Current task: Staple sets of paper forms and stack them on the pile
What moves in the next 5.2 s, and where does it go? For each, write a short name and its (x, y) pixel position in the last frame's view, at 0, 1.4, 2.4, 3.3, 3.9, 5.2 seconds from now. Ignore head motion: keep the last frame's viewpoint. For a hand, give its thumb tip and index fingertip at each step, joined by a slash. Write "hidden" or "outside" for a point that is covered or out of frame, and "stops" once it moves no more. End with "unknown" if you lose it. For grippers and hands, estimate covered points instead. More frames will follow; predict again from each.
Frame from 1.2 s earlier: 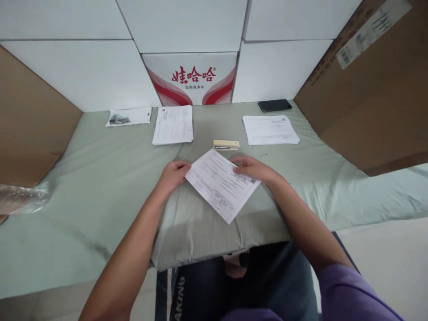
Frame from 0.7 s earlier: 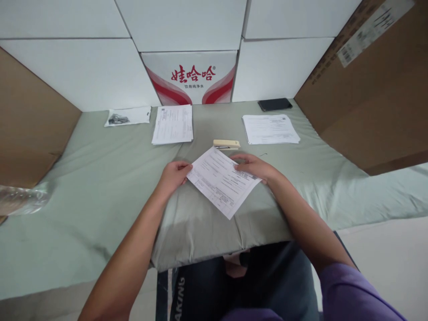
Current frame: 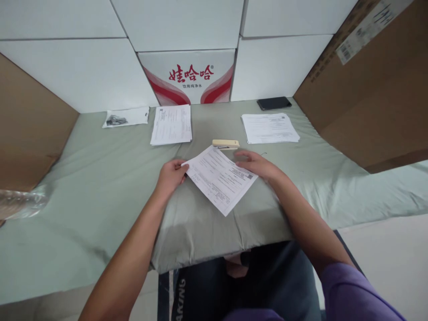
set of white paper forms: (220, 179) (218, 181) (219, 180) (218, 181) (192, 165) (181, 139)
left hand: (189, 166)/(189, 165) (190, 166)/(190, 166) (191, 166)/(192, 167) (191, 166)/(190, 166) (160, 154)/(157, 153) unknown
right hand: (236, 163)/(234, 155) (214, 132)/(212, 135) (216, 135)/(211, 131) (216, 132)/(212, 132) (192, 124)/(197, 133) (205, 135)/(207, 138)

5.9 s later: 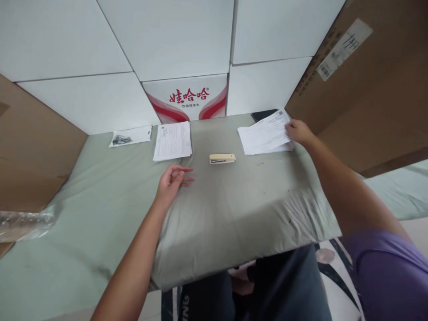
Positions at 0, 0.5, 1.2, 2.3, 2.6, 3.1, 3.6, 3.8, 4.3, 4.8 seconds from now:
left hand: (184, 171)/(182, 171) (186, 171)/(183, 172) (184, 170)/(181, 173) (185, 152)/(186, 154) (185, 152)/(183, 154) (182, 149)/(183, 147) (181, 152)/(185, 151) (186, 156)/(187, 155) stops
right hand: (286, 127)/(286, 131) (285, 133)/(285, 135) (274, 132)/(284, 127) (176, 283)/(182, 274) stops

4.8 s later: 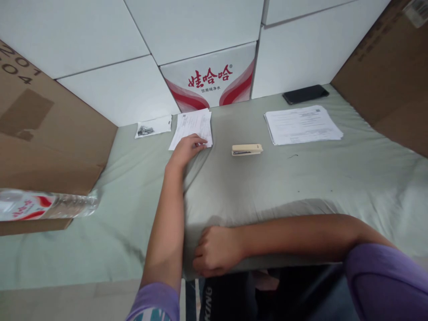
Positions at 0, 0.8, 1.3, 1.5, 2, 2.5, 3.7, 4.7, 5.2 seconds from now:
set of white paper forms: (191, 128) (180, 119) (195, 158) (197, 157) (202, 156) (205, 154) (245, 171) (245, 190) (242, 165)
left hand: (206, 146)/(208, 144) (142, 110)/(147, 110) (149, 155)/(152, 157) (161, 154)/(161, 156) (164, 151)/(162, 157) (177, 155)/(180, 151) (210, 172)/(210, 173) (206, 169)/(207, 168) (204, 163)/(201, 158)
right hand: (198, 273)/(205, 264) (198, 188)/(196, 182) (226, 143)/(223, 144) (228, 139)/(225, 142) (229, 143)/(225, 144) (227, 150)/(224, 148) (276, 169)/(272, 173) (277, 194)/(265, 185) (270, 168)/(260, 163)

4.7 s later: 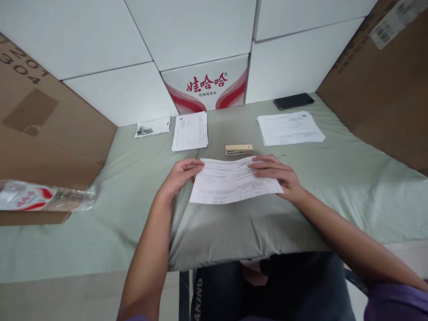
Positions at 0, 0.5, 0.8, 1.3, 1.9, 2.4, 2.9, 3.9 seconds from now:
set of white paper forms: (234, 181) (232, 160) (235, 164) (237, 162) (239, 186) (244, 185) (249, 182) (244, 183)
left hand: (202, 165)/(202, 165) (200, 159)/(197, 156) (211, 169)/(211, 169) (213, 170)/(215, 169) (217, 170)/(220, 170) (215, 169)/(217, 166) (218, 165)/(223, 161) (220, 165)/(223, 161)
right hand: (263, 186)/(254, 179) (259, 165)/(251, 160) (261, 166)/(255, 163) (261, 166)/(258, 164) (258, 175)/(251, 170) (260, 173)/(255, 167) (264, 171)/(258, 164) (228, 132)/(226, 132)

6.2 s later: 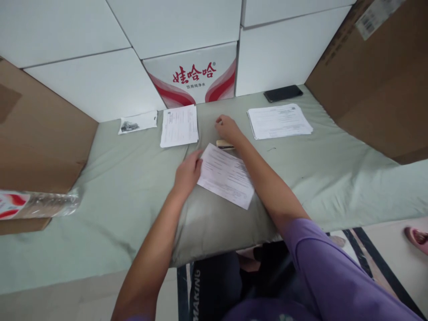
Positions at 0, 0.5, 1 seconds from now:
set of white paper forms: (227, 176) (160, 140) (184, 132)
left hand: (200, 160)/(203, 150) (123, 150)/(114, 139) (161, 146)/(164, 154)
right hand: (217, 124)/(215, 124) (199, 132)/(202, 138) (210, 115)/(208, 119)

